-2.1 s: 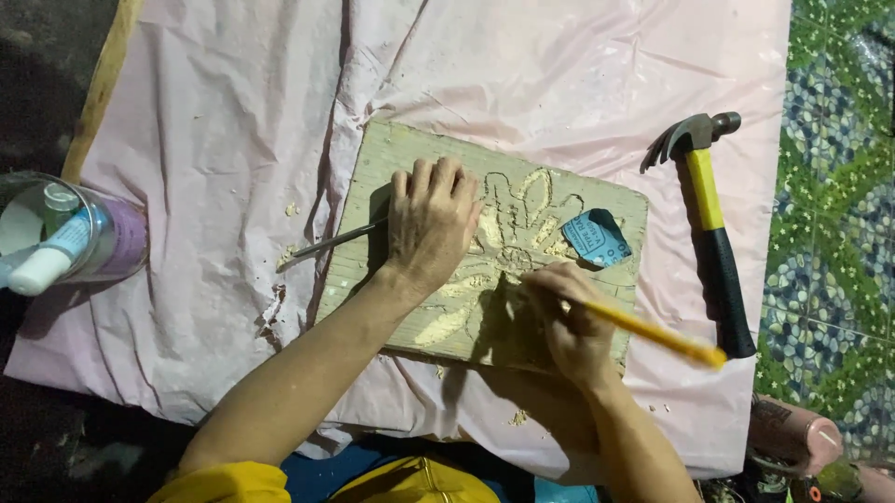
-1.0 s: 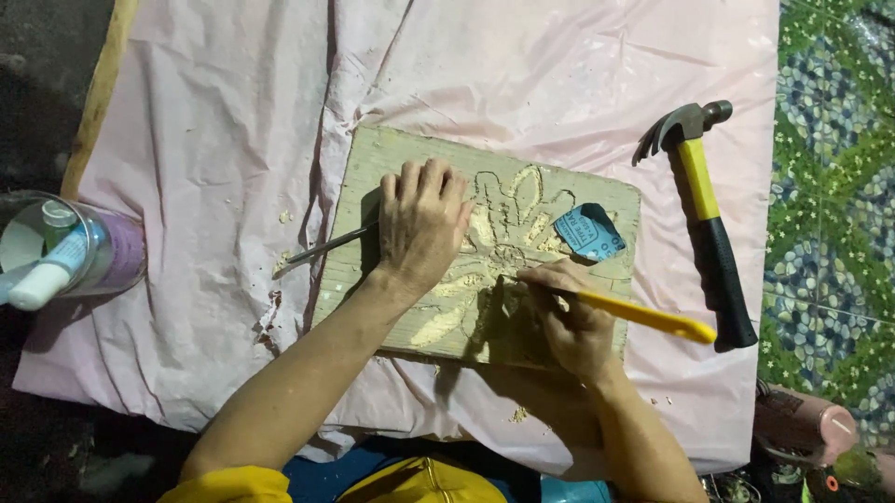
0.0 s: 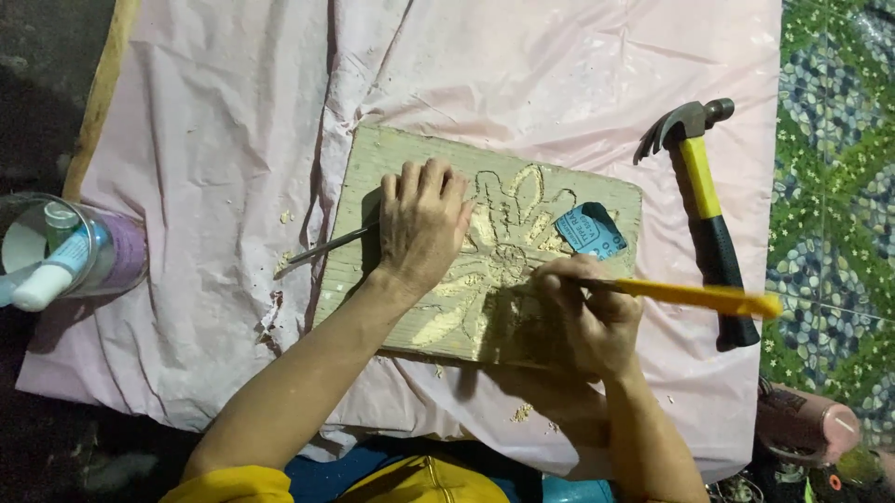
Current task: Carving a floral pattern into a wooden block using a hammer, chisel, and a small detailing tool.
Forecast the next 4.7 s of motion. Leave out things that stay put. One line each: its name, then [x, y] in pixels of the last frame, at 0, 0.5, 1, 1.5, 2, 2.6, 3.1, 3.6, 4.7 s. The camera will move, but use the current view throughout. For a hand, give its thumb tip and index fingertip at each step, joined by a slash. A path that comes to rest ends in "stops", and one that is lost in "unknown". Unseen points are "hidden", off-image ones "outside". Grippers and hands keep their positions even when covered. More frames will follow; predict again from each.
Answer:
yellow-handled detailing knife: [653, 291] [609, 316] [642, 297] [627, 309] [624, 300] [630, 285] [630, 285] [636, 278] [646, 259]
right hand: [549, 281]/[540, 275] [526, 290]/[521, 287] [544, 283]/[538, 280] [538, 289]/[534, 287] [538, 277]/[533, 273] [545, 274]/[537, 267] [540, 268]/[537, 262] [557, 256]/[549, 253] [546, 252]/[542, 248]

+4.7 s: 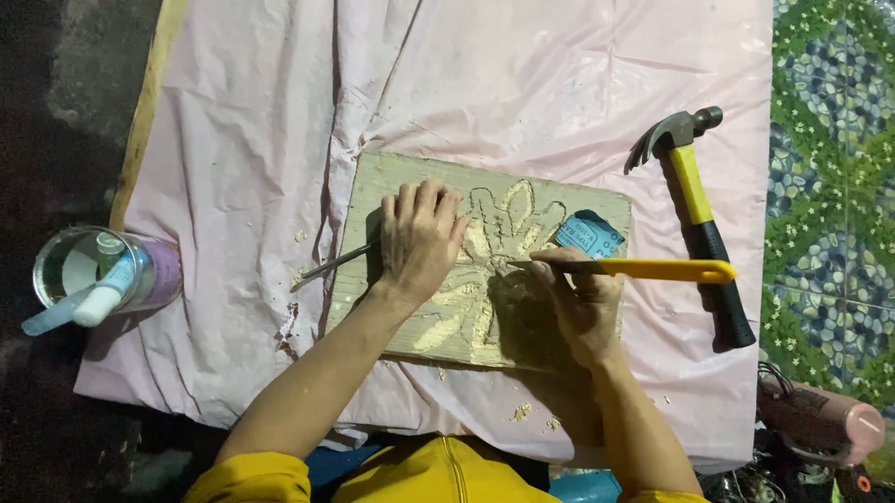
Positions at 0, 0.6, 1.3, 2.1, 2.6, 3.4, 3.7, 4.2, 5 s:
yellow-handled detailing knife: [624, 268] [604, 273] [605, 248] [596, 260] [591, 275] [593, 255] [593, 275] [669, 252] [627, 259]
left hand: [463, 219]/[455, 202] [465, 217]/[454, 203] [464, 218]/[452, 202] [465, 218]/[453, 202] [466, 216]/[452, 201] [464, 218]/[453, 201] [464, 218]/[452, 202] [466, 215]/[461, 209] [481, 242]/[486, 234]
right hand: [533, 263]/[529, 260] [525, 266]/[522, 260] [521, 261]/[519, 262] [520, 265]/[518, 261] [514, 272]/[510, 267] [521, 271]/[517, 271] [517, 276]/[514, 271] [570, 243]/[565, 247] [539, 273]/[542, 270]

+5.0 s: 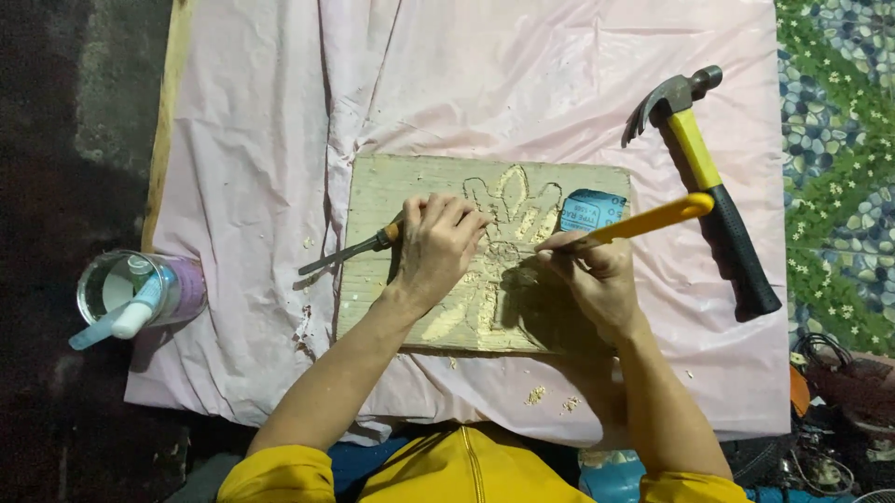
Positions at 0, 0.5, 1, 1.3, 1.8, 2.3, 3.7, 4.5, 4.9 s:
yellow-handled detailing knife: [621, 231] [602, 270] [592, 244] [601, 233] [575, 224] [607, 204] [582, 267] [584, 256] [580, 265]
right hand: [535, 254]/[537, 250] [535, 265]/[528, 260] [525, 259]/[524, 258] [536, 241]/[535, 239] [527, 250]/[533, 257] [537, 236]/[537, 243] [513, 255]/[510, 248] [520, 250]/[516, 246] [505, 256]/[504, 248]

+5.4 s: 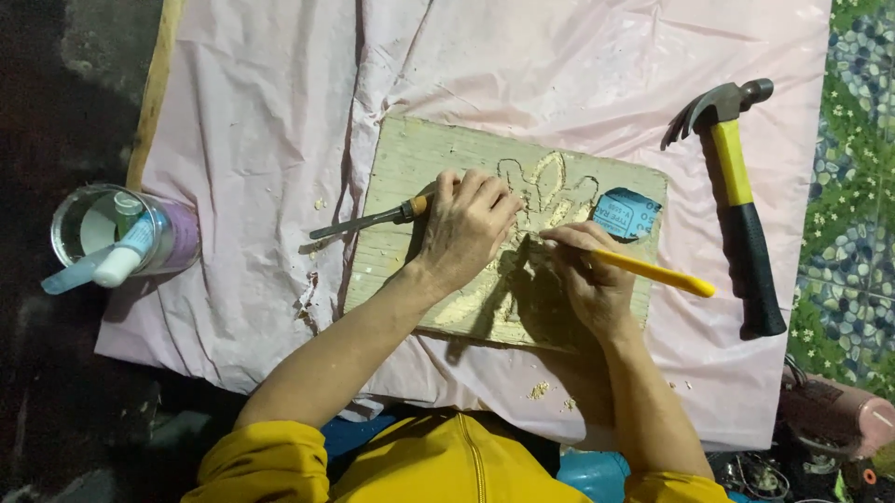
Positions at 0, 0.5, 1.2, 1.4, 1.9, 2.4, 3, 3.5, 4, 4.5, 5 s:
yellow-handled detailing knife: [621, 261] [614, 268] [589, 289] [608, 276] [607, 277] [616, 282] [619, 281] [619, 282] [623, 264] [626, 259] [641, 241]
right hand: [547, 243]/[543, 236] [536, 248]/[533, 239] [520, 264]/[517, 256] [535, 256]/[531, 246] [527, 261]/[524, 254] [529, 267]/[523, 260] [537, 273]/[532, 267] [539, 277]/[530, 275] [556, 269]/[543, 269] [547, 273]/[543, 270] [566, 253]/[565, 264]

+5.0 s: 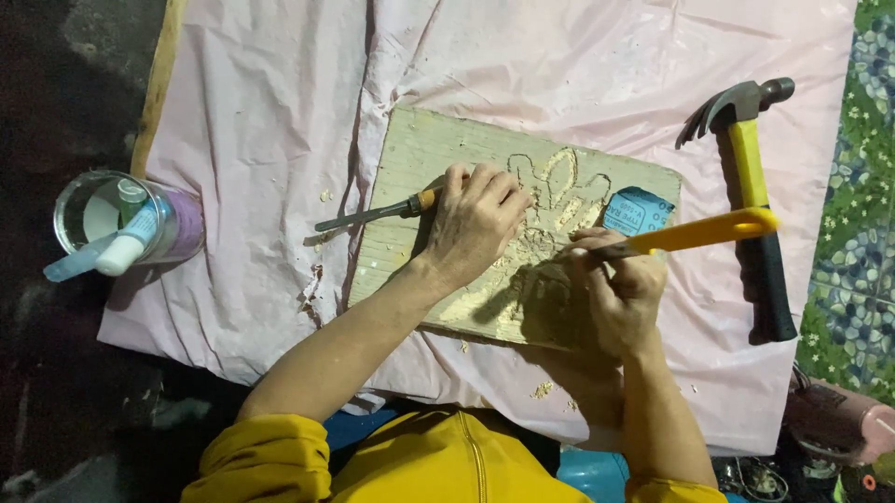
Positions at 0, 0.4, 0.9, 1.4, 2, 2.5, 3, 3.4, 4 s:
yellow-handled detailing knife: [654, 242] [656, 243] [653, 236] [668, 245] [661, 249] [655, 268] [679, 246] [664, 263] [651, 257]
right hand: [576, 252]/[575, 263] [577, 252]/[575, 252] [576, 245]/[571, 247] [586, 240]/[580, 241] [580, 245]/[572, 243] [568, 236]/[568, 231] [601, 224]/[594, 221] [576, 240]/[570, 238] [562, 239]/[561, 234]

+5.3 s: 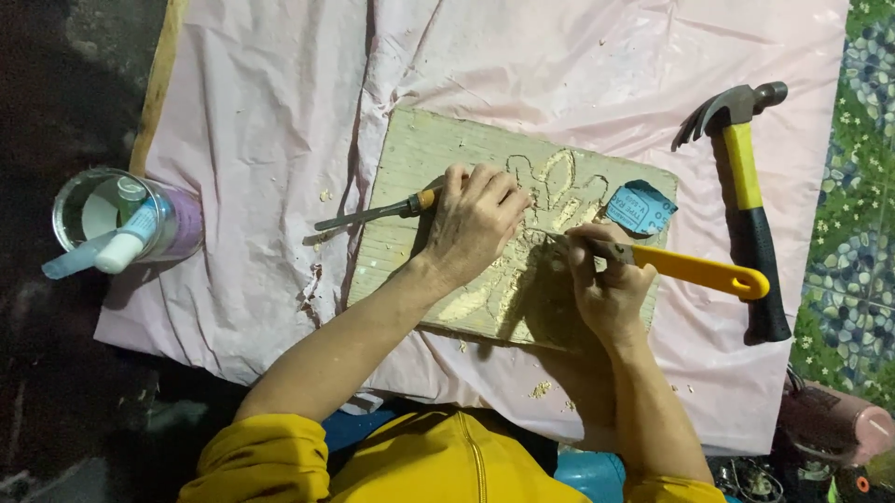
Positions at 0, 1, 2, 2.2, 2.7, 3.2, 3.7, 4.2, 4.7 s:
yellow-handled detailing knife: [652, 260] [631, 287] [621, 299] [636, 284] [647, 281] [663, 273] [663, 267] [656, 285] [655, 281]
right hand: [576, 238]/[570, 240] [543, 249]/[536, 247] [530, 263]/[529, 264] [544, 260]/[538, 258] [553, 265]/[548, 267] [563, 263]/[562, 263] [565, 267]/[566, 266] [556, 270]/[556, 271] [564, 259]/[566, 264]

